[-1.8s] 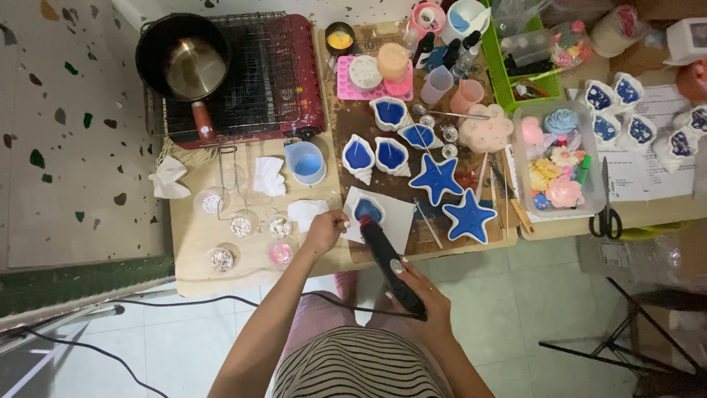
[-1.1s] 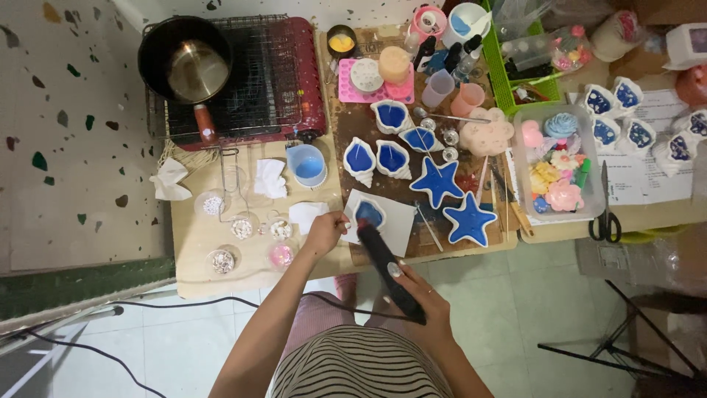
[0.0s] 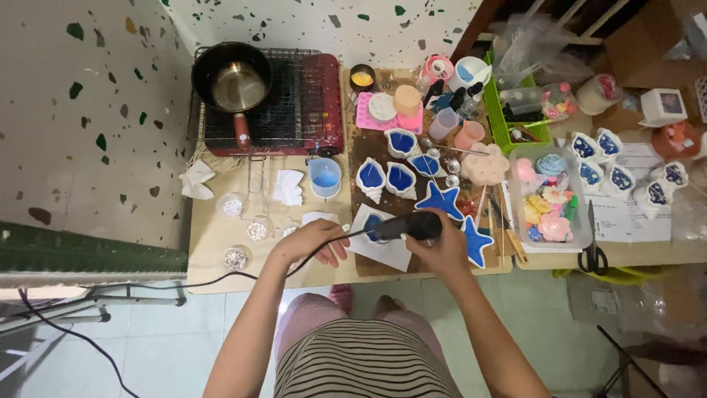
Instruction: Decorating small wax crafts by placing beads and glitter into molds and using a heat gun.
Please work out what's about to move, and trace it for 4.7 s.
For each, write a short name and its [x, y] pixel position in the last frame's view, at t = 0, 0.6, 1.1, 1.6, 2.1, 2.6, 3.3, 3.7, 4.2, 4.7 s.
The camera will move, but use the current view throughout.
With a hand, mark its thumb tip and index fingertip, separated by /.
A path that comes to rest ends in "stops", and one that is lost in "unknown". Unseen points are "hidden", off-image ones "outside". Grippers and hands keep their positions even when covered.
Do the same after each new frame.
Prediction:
black heat gun with red nozzle: [407, 227] [400, 218] [402, 215] [396, 209] [398, 205] [405, 212] [410, 260] [403, 266] [412, 267] [415, 261]
left hand: [342, 227]/[344, 245] [312, 222]/[323, 227] [310, 223]/[319, 222] [305, 222]/[314, 217] [299, 220]/[310, 213] [304, 226]/[316, 218] [319, 267]/[332, 262] [314, 290]/[328, 286] [320, 296]/[334, 289] [323, 299]/[336, 291]
right hand: [407, 237]/[421, 211] [398, 225]/[411, 201] [399, 224]/[411, 198] [394, 218]/[407, 192] [396, 214]/[407, 188] [402, 223]/[414, 197] [412, 277]/[428, 251] [404, 289]/[418, 262] [411, 292]/[428, 266] [414, 282]/[430, 258]

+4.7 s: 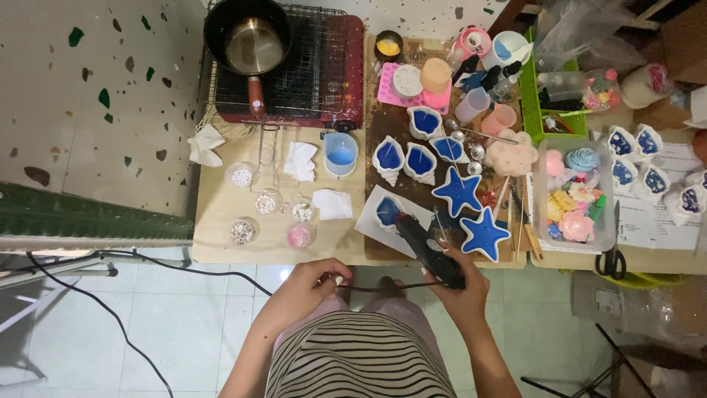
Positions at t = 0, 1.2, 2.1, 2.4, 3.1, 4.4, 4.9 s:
black heat gun with red nozzle: [430, 251] [418, 225] [421, 235] [425, 247] [419, 253] [409, 255] [410, 251]
small clear cup of white shells: [266, 202] [266, 202] [266, 202] [266, 202] [264, 204] [273, 226] [273, 229]
left hand: [333, 283]/[347, 276] [332, 281]/[344, 275] [330, 281]/[342, 279] [334, 282]/[342, 278] [268, 227]/[264, 210] [289, 240]/[285, 235] [320, 241]/[317, 234]
right hand: [427, 272]/[447, 250] [418, 244]/[436, 218] [421, 256]/[439, 229] [427, 272]/[443, 242] [419, 278]/[434, 249] [410, 286]/[423, 256] [408, 284]/[423, 256]

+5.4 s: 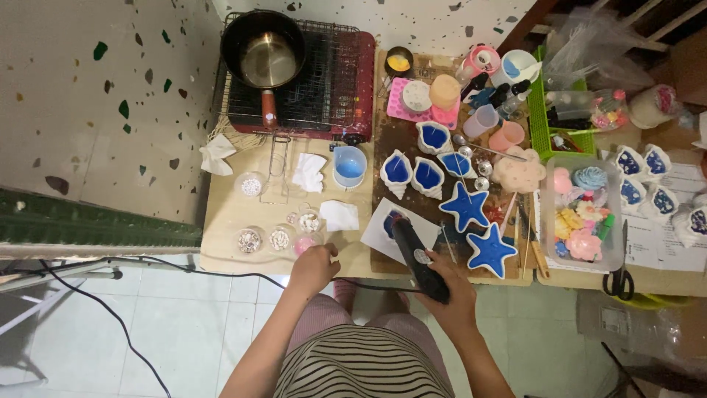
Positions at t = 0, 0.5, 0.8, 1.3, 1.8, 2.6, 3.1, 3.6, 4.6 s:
black heat gun with red nozzle: [419, 259] [421, 259] [425, 271] [421, 275] [423, 281] [428, 279] [431, 280] [426, 277] [424, 275]
left hand: [335, 264]/[333, 254] [339, 271]/[336, 260] [343, 276]/[341, 263] [407, 267]/[411, 278] [414, 267]/[420, 277] [417, 267]/[425, 273] [418, 268]/[432, 277] [412, 264]/[433, 273] [410, 263]/[427, 271]
right hand: [416, 293]/[431, 263] [419, 293]/[434, 264] [421, 305]/[437, 275] [416, 308]/[430, 285] [412, 310]/[438, 287] [423, 307]/[454, 297] [425, 308]/[456, 301] [422, 303]/[450, 285] [420, 300]/[448, 284]

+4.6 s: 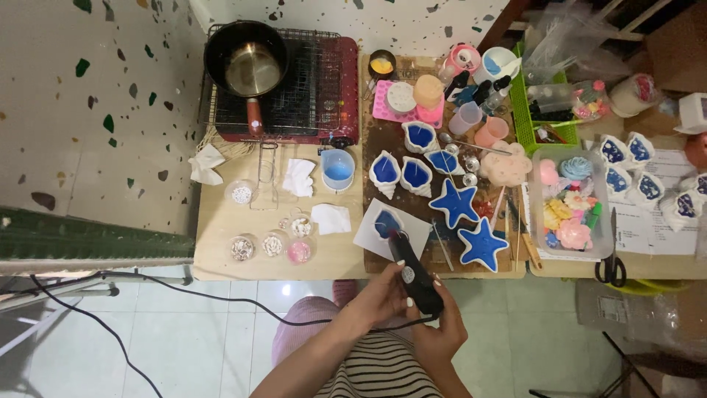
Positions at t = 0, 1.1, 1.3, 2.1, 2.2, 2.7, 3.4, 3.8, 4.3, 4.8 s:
black heat gun with red nozzle: [414, 274] [234, 281] [206, 255] [212, 225] [211, 225] [197, 236] stops
left hand: [401, 263]/[419, 269] [253, 294]/[240, 283] [229, 272]/[201, 268] [222, 257]/[197, 235] [221, 256]/[195, 233] [234, 272]/[218, 257] [279, 265]/[277, 258] [282, 267]/[282, 259] [282, 265]/[282, 258] [301, 241]/[306, 238]
right hand: [411, 299]/[437, 281] [384, 297]/[386, 279] [334, 256]/[330, 247] [291, 231]/[288, 227] [293, 230]/[290, 225] [297, 226]/[294, 222] [293, 232]/[290, 224] [293, 231]/[288, 224] [293, 231]/[290, 225] [311, 242]/[308, 234]

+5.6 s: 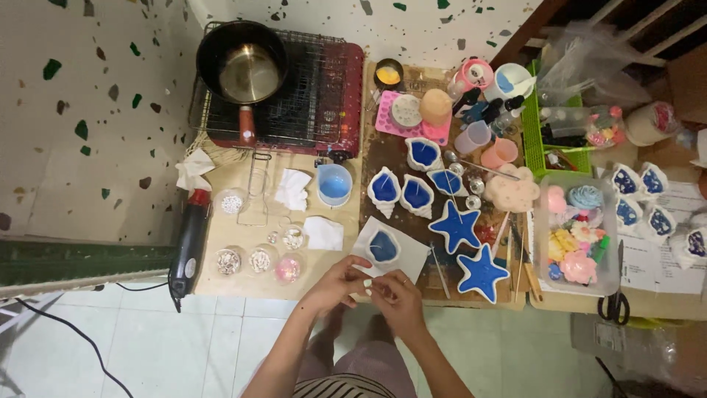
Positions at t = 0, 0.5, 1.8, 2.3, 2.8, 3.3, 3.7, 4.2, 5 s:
tiny white shell bead: [368, 284] [387, 243] [381, 241] stops
tiny white shell bead: hidden hidden hidden hidden hidden hidden [252, 257] [317, 297] [391, 248]
left hand: [365, 284]/[369, 269] [320, 304]/[325, 293] [281, 288]/[278, 283] [253, 275]/[255, 277] [251, 272]/[253, 274] [241, 271]/[243, 273] [240, 274]/[249, 276] [312, 296]/[313, 291] [338, 305]/[338, 301]
right hand: [375, 291]/[377, 280] [388, 245]/[389, 238] [295, 273]/[292, 266] [265, 262]/[262, 256] [263, 264]/[264, 263] [254, 260]/[251, 254] [257, 262]/[255, 256] [324, 295]/[319, 287] [393, 249]/[394, 245]

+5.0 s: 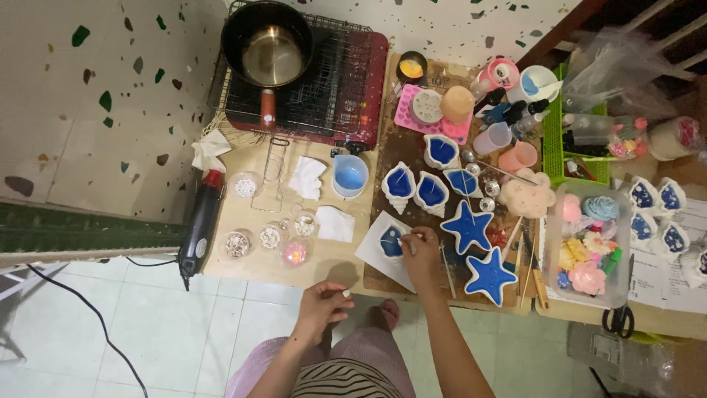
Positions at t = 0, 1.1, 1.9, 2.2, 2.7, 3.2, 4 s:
tiny white shell bead: [401, 241] [387, 242] stops
tiny white shell bead: [347, 293] [386, 278] [394, 241] [396, 244] hidden hidden hidden
left hand: [344, 294]/[345, 289] [380, 279]/[377, 267] [297, 299]/[302, 293] [284, 306]/[289, 301] [267, 323]/[273, 316] [250, 344]/[257, 338] [265, 320]/[270, 311]
right hand: [403, 242]/[404, 238] [393, 281]/[390, 275] [395, 245]/[397, 244] [397, 250]/[398, 245] [376, 253]/[380, 249] [305, 226]/[299, 221] [306, 223]/[302, 221]

